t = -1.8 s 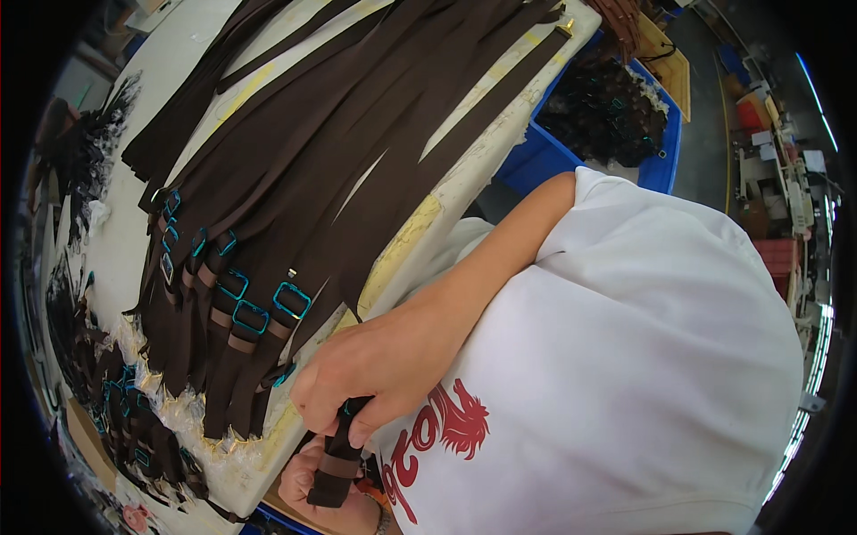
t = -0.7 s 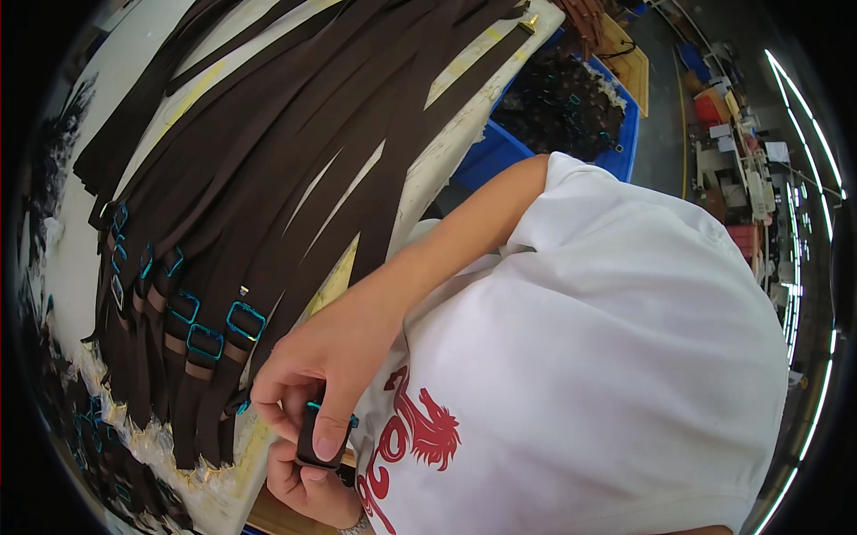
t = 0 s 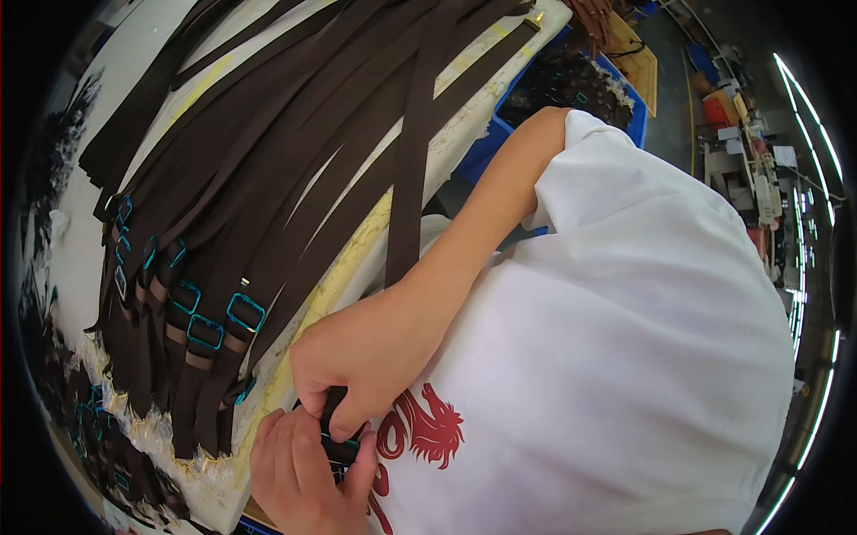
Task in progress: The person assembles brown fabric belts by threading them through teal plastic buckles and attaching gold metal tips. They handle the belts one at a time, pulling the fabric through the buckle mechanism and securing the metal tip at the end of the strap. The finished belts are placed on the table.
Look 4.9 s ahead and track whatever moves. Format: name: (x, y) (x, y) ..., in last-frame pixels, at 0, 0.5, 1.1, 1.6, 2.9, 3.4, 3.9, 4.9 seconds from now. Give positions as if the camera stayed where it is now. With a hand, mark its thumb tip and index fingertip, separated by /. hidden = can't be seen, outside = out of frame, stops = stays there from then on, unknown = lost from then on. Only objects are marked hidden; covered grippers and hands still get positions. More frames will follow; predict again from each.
brown belt with teal buckle: (404, 241) (351, 360) (418, 180) (271, 235) (192, 280) stops
long brown fabric strap: (241, 37) (241, 37) (241, 37) (241, 37) outside outside hidden (274, 133)
short brown strap with teal buckle and gold clasp: hidden hidden hidden hidden (147, 480) (126, 460) (135, 534) (276, 431)
left hand: (371, 437)/(315, 410) (350, 459)/(334, 449) (341, 447)/(334, 444) (196, 493)/(213, 509) (160, 486)/(145, 480) (126, 477)/(118, 472) unknown
right hand: (352, 439)/(367, 426) (367, 374)/(387, 339) (361, 447)/(377, 421) (309, 135)/(352, 143) (201, 64)/(212, 47) (191, 13)/(196, 15) unknown

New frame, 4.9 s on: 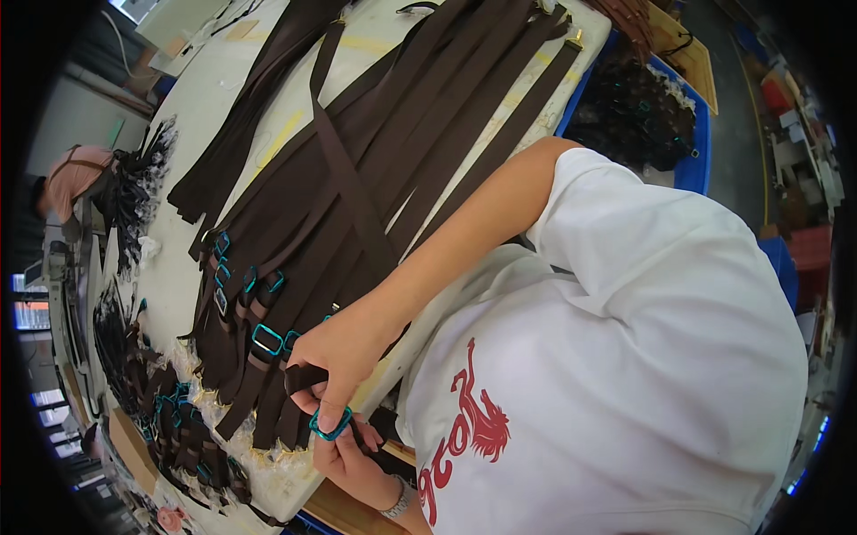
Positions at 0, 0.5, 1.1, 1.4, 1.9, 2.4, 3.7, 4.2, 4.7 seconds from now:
long brown fabric strap: (352, 190) (351, 189) (359, 190) (378, 198) (380, 207) (391, 225) (383, 220) (349, 218) (365, 160)
short brown strap with teal buckle and gold clasp: (351, 428) (282, 394) (284, 381) (299, 382) (291, 387) (307, 382) (313, 372) (264, 352) (299, 206)
left hand: (333, 423)/(350, 421) (269, 440)/(239, 428) (332, 396)/(290, 366) (360, 394)/(322, 362) (385, 403)/(350, 368) (403, 421)/(377, 385) (362, 417)/(356, 424) (261, 450)/(263, 414) (237, 476)/(239, 458)
right hand: (331, 432)/(331, 410) (319, 391)/(329, 372) (339, 345)/(369, 360) (365, 365)/(393, 387) (381, 375)/(411, 394) (408, 404)/(437, 410) (383, 406)/(357, 398) (330, 392)/(299, 393) (290, 373)/(233, 357)

